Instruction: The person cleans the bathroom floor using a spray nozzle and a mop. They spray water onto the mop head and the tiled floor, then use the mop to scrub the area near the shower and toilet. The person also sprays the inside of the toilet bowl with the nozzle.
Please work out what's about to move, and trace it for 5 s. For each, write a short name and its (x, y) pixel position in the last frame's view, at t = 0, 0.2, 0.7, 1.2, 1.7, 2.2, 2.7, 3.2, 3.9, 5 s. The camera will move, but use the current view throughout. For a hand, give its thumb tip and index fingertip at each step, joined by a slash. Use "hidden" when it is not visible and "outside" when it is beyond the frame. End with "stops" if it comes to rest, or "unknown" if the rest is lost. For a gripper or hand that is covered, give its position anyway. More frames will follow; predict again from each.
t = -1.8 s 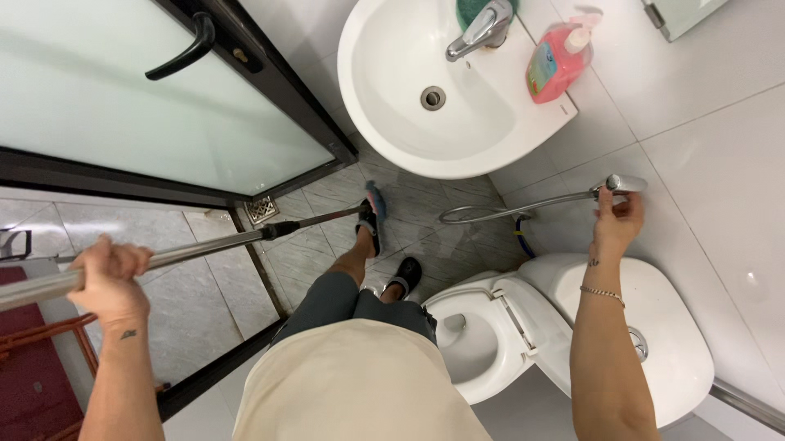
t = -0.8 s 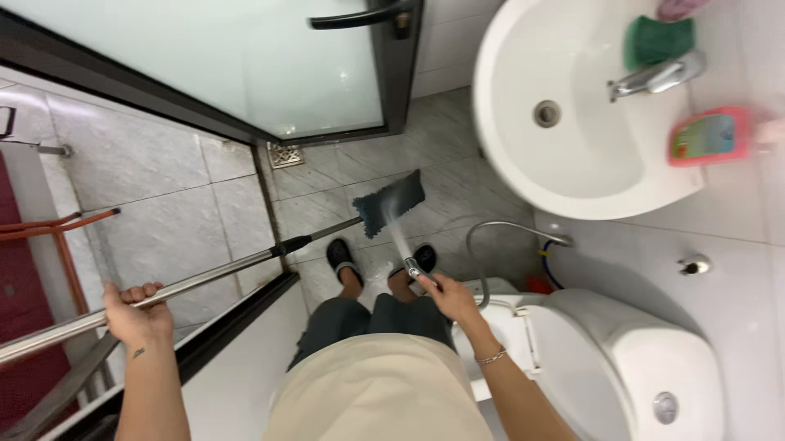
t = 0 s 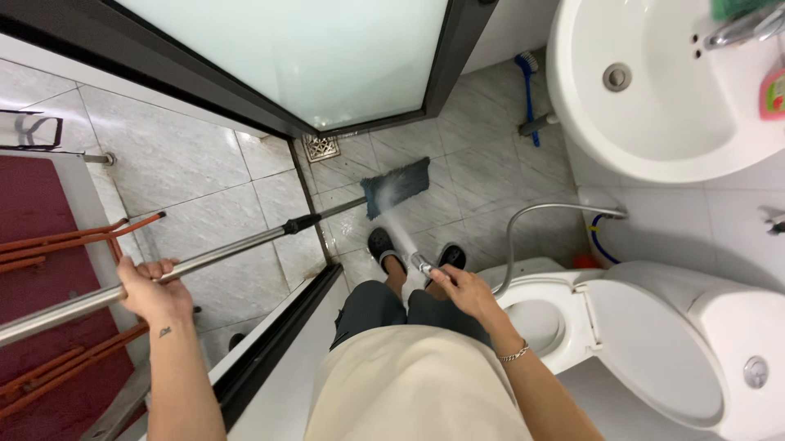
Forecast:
flat mop with metal pole and blue grip: (227, 251) (232, 265) (231, 276) (232, 283) (233, 283) (223, 269) (208, 266) (278, 229) (276, 233) (398, 157)
chrome spray nozzle with hose: (427, 268) (440, 265) (501, 235) (517, 229) (487, 242) (479, 246) (500, 245) (500, 248) (478, 256) (535, 256)
left hand: (129, 256)/(139, 278) (131, 280)/(135, 290) (131, 300)/(134, 316) (139, 306)/(144, 323) (142, 309)/(143, 323) (98, 287)/(116, 309) (86, 272)/(107, 309) (217, 193)/(224, 244) (219, 199)/(221, 251) (472, 137)/(462, 173)
right hand: (432, 272)/(448, 289) (446, 268)/(457, 287) (510, 233)/(500, 258) (529, 225)/(510, 250) (496, 236)/(492, 265) (490, 244)/(487, 271) (510, 242)/(505, 271) (513, 246)/(505, 273) (489, 255)/(488, 281) (546, 260)/(532, 284)

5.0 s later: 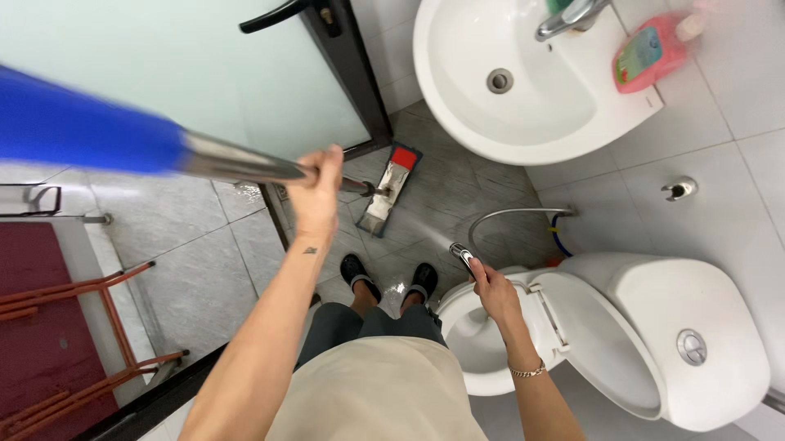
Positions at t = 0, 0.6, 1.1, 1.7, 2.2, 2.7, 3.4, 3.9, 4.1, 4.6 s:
flat mop with metal pole and blue grip: (270, 170) (312, 272) (282, 241) (267, 253) (265, 213) (276, 232) (265, 246) (274, 269) (287, 270) (290, 267)
chrome spray nozzle with hose: (464, 256) (504, 271) (495, 275) (498, 266) (430, 269) (419, 275) (497, 267) (504, 255) (509, 272) (611, 263)
left hand: (339, 146)/(336, 178) (367, 227)/(337, 235) (341, 213)/(322, 234) (302, 165)/(305, 195) (327, 176)/(318, 226) (327, 190)/(328, 228) (312, 196)/(320, 240) (324, 221)/(328, 261) (326, 220)/(326, 260) (333, 218)/(330, 260)
right hand: (472, 259)/(470, 285) (513, 276)/(498, 301) (508, 276)/(495, 295) (504, 268)/(493, 291) (438, 282)/(441, 292) (423, 282)/(431, 288) (508, 267)/(501, 290) (511, 260)/(500, 288) (517, 269)/(515, 296) (625, 273)/(586, 283)

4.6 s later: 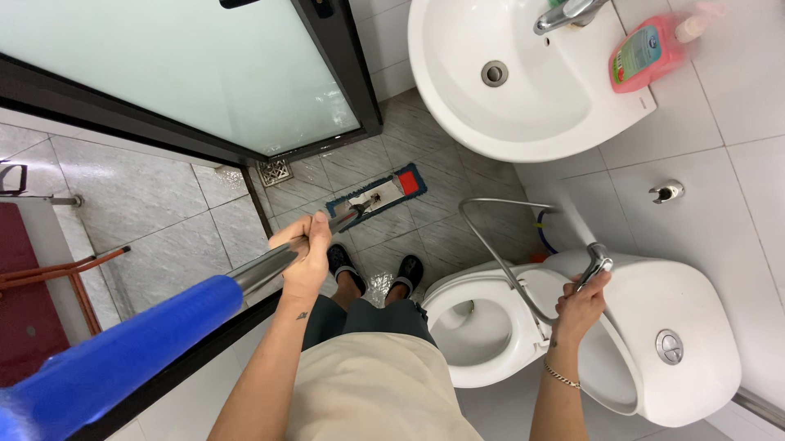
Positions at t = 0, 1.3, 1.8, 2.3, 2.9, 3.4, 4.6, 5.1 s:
flat mop with metal pole and blue grip: (272, 261) (269, 258) (244, 230) (266, 217) (265, 260) (284, 285) (289, 295) (272, 230)
chrome spray nozzle with hose: (596, 263) (500, 240) (433, 261) (428, 269) (498, 259) (490, 263) (484, 239) (441, 258)
left hand: (318, 211)/(315, 254) (318, 209)/(313, 250) (324, 179)/(319, 236) (333, 176)/(328, 223) (305, 200)/(298, 251) (353, 222)/(317, 264) (348, 239)/(327, 283) (340, 190)/(322, 240)
right hand: (609, 273)/(571, 281) (510, 236)/(493, 265) (441, 264)/(441, 281) (436, 272)/(443, 293) (507, 265)/(496, 288) (495, 268)/(486, 293) (489, 239)/(482, 262) (445, 261)/(448, 285)

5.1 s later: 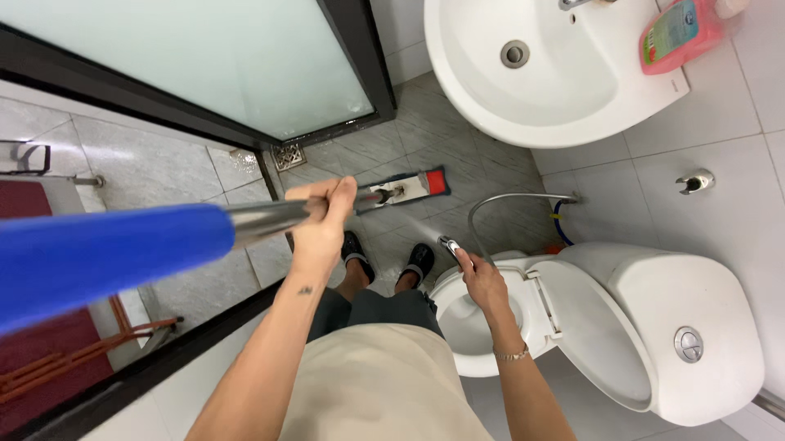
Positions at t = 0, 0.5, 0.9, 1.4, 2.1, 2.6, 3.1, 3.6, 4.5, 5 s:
flat mop with metal pole and blue grip: (280, 217) (286, 276) (285, 277) (309, 274) (269, 234) (201, 264) (175, 277) (161, 263) (161, 250) (154, 237)
chrome spray nozzle with hose: (453, 249) (440, 270) (437, 265) (491, 255) (516, 242) (448, 254) (362, 263) (347, 255) (342, 252) (338, 241)
left hand: (349, 177)/(330, 228) (353, 202)/(333, 242) (356, 195)/(344, 227) (362, 208)/(349, 258) (195, 229)/(211, 263) (53, 287)/(71, 319) (23, 308)/(45, 323) (18, 292)/(45, 306) (31, 278)/(44, 300) (27, 262)/(44, 287)
right hand: (457, 252)/(459, 277) (446, 264)/(451, 276) (448, 268)/(452, 281) (495, 259)/(491, 274) (524, 249)/(512, 272) (447, 250)/(460, 262) (358, 271)/(380, 267) (348, 267)/(374, 262) (341, 264)/(365, 266) (339, 256)/(363, 260)

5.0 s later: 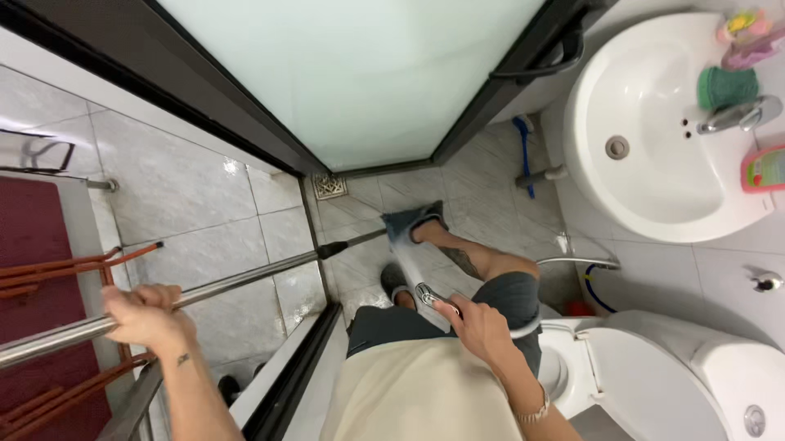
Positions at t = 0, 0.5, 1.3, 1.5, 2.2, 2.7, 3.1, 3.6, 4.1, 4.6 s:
flat mop with metal pole and blue grip: (245, 277) (245, 294) (235, 294) (239, 291) (237, 289) (239, 289) (245, 289) (241, 285) (244, 285) (261, 283)
chrome spray nozzle with hose: (433, 299) (426, 301) (422, 300) (432, 303) (435, 309) (430, 307) (434, 306) (478, 295) (513, 297) (507, 316)
left hand: (113, 297)/(129, 328) (116, 304)/(128, 334) (104, 308)/(111, 338) (102, 302)/(111, 334) (93, 302)/(114, 335) (108, 305)/(113, 336) (111, 298)/(126, 330) (111, 296)/(117, 324) (105, 293)/(115, 324) (118, 286)/(139, 322)
right hand: (440, 317)/(455, 320) (431, 309)/(443, 316) (430, 309)/(442, 309) (438, 313)/(452, 318) (442, 324)/(456, 319) (434, 320)/(449, 316) (439, 313)/(446, 316) (483, 299)/(485, 319) (522, 301)/(507, 324) (515, 318)/(512, 342)

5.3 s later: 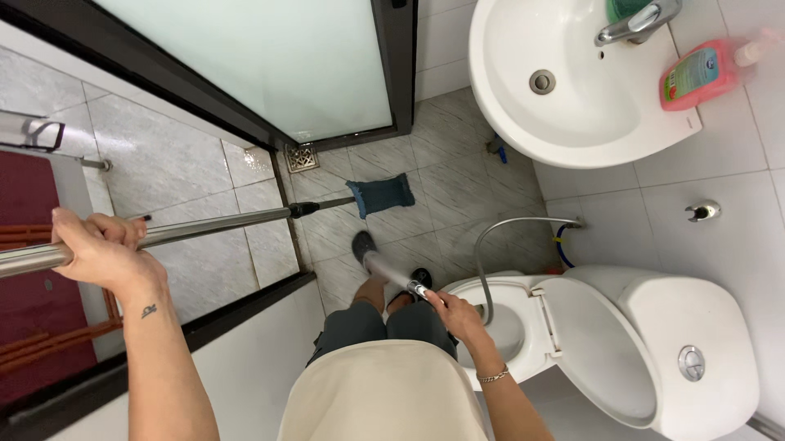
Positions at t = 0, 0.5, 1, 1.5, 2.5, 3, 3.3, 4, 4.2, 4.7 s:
flat mop with metal pole and blue grip: (221, 223) (233, 255) (239, 263) (346, 260) (322, 256) (290, 290) (306, 255) (344, 253) (324, 251) (321, 253)
chrome spray nozzle with hose: (422, 292) (427, 292) (438, 269) (494, 264) (486, 266) (488, 264) (491, 264) (507, 256) (504, 259) (472, 273)
left hand: (64, 214)/(89, 247) (96, 265)/(114, 299) (110, 277)/(126, 314) (324, 281)/(301, 309) (375, 224)/(373, 258) (352, 234)/(350, 287) (366, 230)/(357, 262) (396, 225)/(387, 256) (379, 223)/(373, 254) (376, 220)/(366, 254)
right hand: (427, 292)/(432, 309) (435, 297)/(440, 312) (451, 274)/(449, 295) (504, 268)/(495, 292) (490, 274)/(485, 293) (497, 269)/(492, 292) (500, 269)/(496, 291) (519, 258)/(508, 285) (514, 262)/(505, 289) (479, 271)/(480, 298)

